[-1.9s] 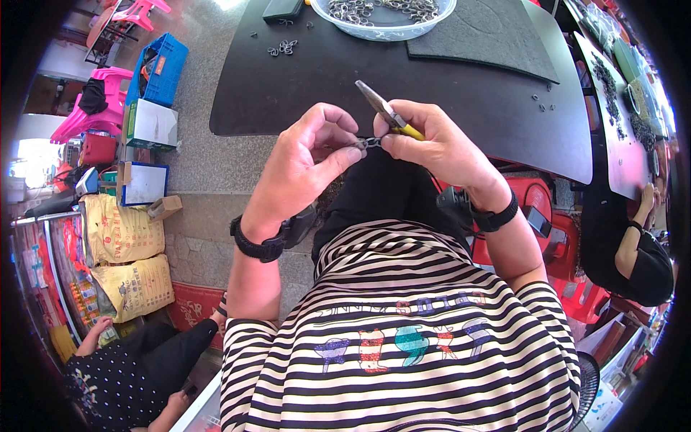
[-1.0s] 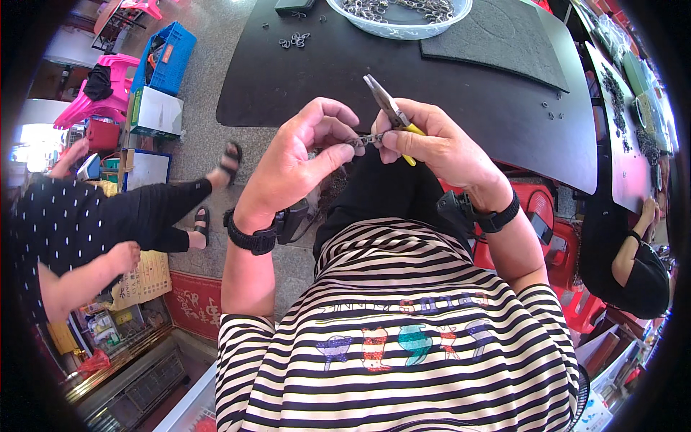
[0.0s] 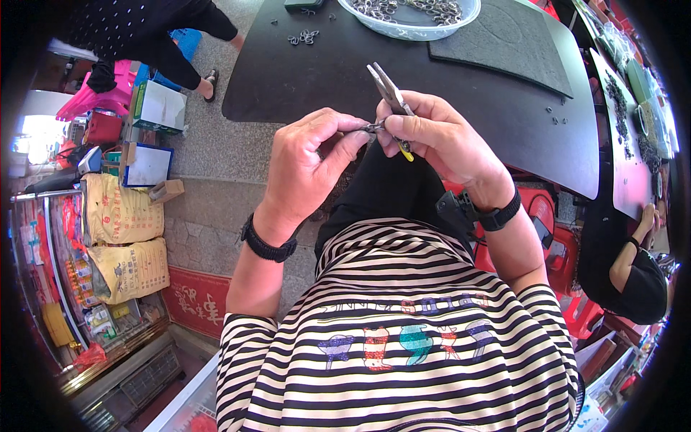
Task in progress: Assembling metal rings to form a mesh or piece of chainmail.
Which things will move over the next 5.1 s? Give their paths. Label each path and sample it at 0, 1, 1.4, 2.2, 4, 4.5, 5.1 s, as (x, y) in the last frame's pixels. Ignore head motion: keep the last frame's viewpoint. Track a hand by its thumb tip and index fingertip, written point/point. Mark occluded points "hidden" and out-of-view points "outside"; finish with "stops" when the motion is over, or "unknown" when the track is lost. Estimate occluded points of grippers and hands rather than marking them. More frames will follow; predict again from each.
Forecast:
yellow-handled needle-nose pliers: (397, 107) (404, 99) (400, 106) (405, 97) (422, 111) (394, 109) (390, 113)
piece of linked metal rings: (371, 127) (370, 132) (370, 126) (368, 128) (347, 122) (357, 122) (362, 137)
left hand: (362, 138)/(360, 126) (360, 133)/(369, 144) (365, 134)/(362, 120) (358, 130)/(363, 127) (333, 110)/(342, 112) (346, 118)/(354, 118) (351, 129)/(361, 132)
right hand: (390, 121)/(379, 124) (382, 122)/(379, 92) (384, 117)/(380, 98) (375, 127)/(378, 99) (401, 131)/(401, 127) (368, 133)/(370, 113) (374, 134)/(371, 117)

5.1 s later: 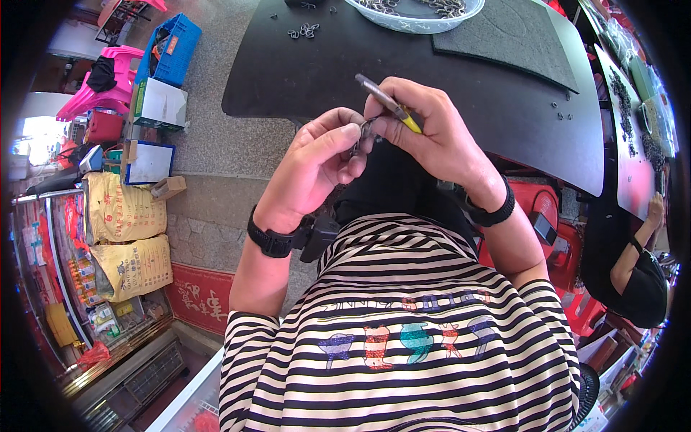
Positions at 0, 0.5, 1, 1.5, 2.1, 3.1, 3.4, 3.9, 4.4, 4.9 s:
yellow-handled needle-nose pliers: (393, 107) (395, 100) (386, 109) (393, 106) (391, 127) (387, 138) stops
piece of linked metal rings: (364, 132) (367, 130) (364, 136) (361, 126) (346, 133) (352, 133) (353, 131) (356, 131) (352, 128) (349, 127)
left hand: (352, 123)/(363, 127) (356, 126)/(357, 122) (358, 135)/(359, 132) (353, 126)/(355, 125) (339, 119)/(343, 121) (349, 125)/(354, 123) (350, 124)/(351, 121) (350, 127)/(354, 121) stops
right hand: (376, 129)/(373, 111) (373, 125)/(368, 124) (372, 134)/(372, 124) (369, 125)/(365, 122) (382, 144)/(395, 133) (379, 155)/(390, 146) (382, 154)/(401, 150) (383, 155)/(400, 151) (382, 158)/(397, 153) (384, 160)/(394, 151)

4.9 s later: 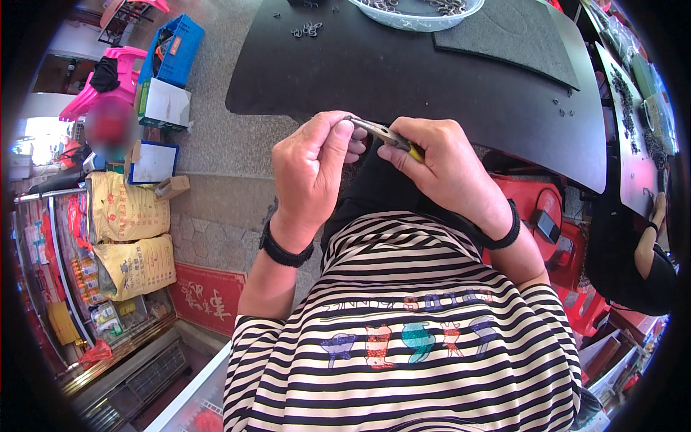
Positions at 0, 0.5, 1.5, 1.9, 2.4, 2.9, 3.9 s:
yellow-handled needle-nose pliers: (391, 137) (395, 132) (402, 143) (484, 47) (569, 41) (559, 50) (547, 28)
piece of linked metal rings: (352, 122) (348, 126) (366, 148) (358, 130) (349, 126) (349, 124) (338, 119)
pink scalloped plastic bowl: hidden hidden (588, 20) (588, 20) (578, 19) (548, 10) (539, 33)
left hand: (348, 121)/(355, 120) (347, 124)/(362, 125) (358, 138)/(371, 145) (339, 116)/(353, 120) (331, 102)/(343, 108) (333, 105)/(345, 112) (319, 101)/(336, 109)
right hand: (387, 155)/(397, 146) (399, 147)/(408, 133) (414, 155)/(419, 139) (493, 62)/(496, 51) (575, 45)/(572, 41) (564, 58)/(565, 56) (543, 42)/(543, 34)

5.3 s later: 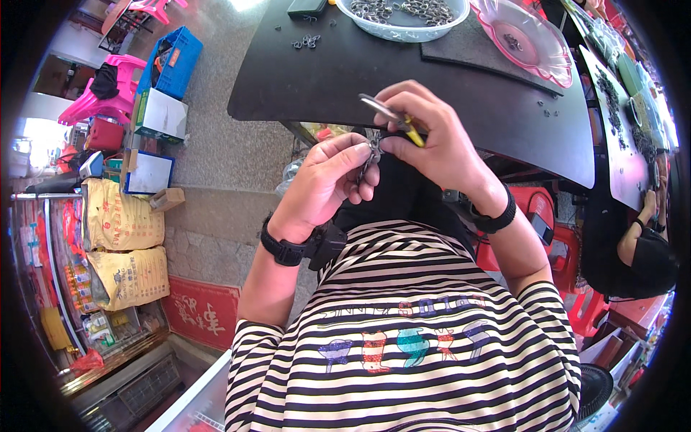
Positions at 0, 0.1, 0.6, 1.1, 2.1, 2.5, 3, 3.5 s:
yellow-handled needle-nose pliers: (397, 118) (417, 123) (409, 126) (415, 123) (395, 144) (395, 148) (403, 153) (407, 158)
piece of linked metal rings: (371, 153) (368, 156) (374, 149) (371, 145) (365, 138) (364, 143) (367, 141) (371, 161)
left hand: (362, 144)/(372, 153) (358, 141)/(370, 149) (370, 148)/(375, 141) (364, 144)/(369, 143) (364, 140)/(376, 134) (354, 136)/(367, 145) (364, 138)/(375, 149) (357, 138)/(372, 174)
right hand: (383, 138)/(385, 114) (395, 146)/(393, 120) (383, 149)/(388, 129) (399, 141)/(401, 126) (393, 157)/(404, 150) (392, 165)/(406, 155) (398, 168)/(406, 155) (400, 172)/(406, 154)

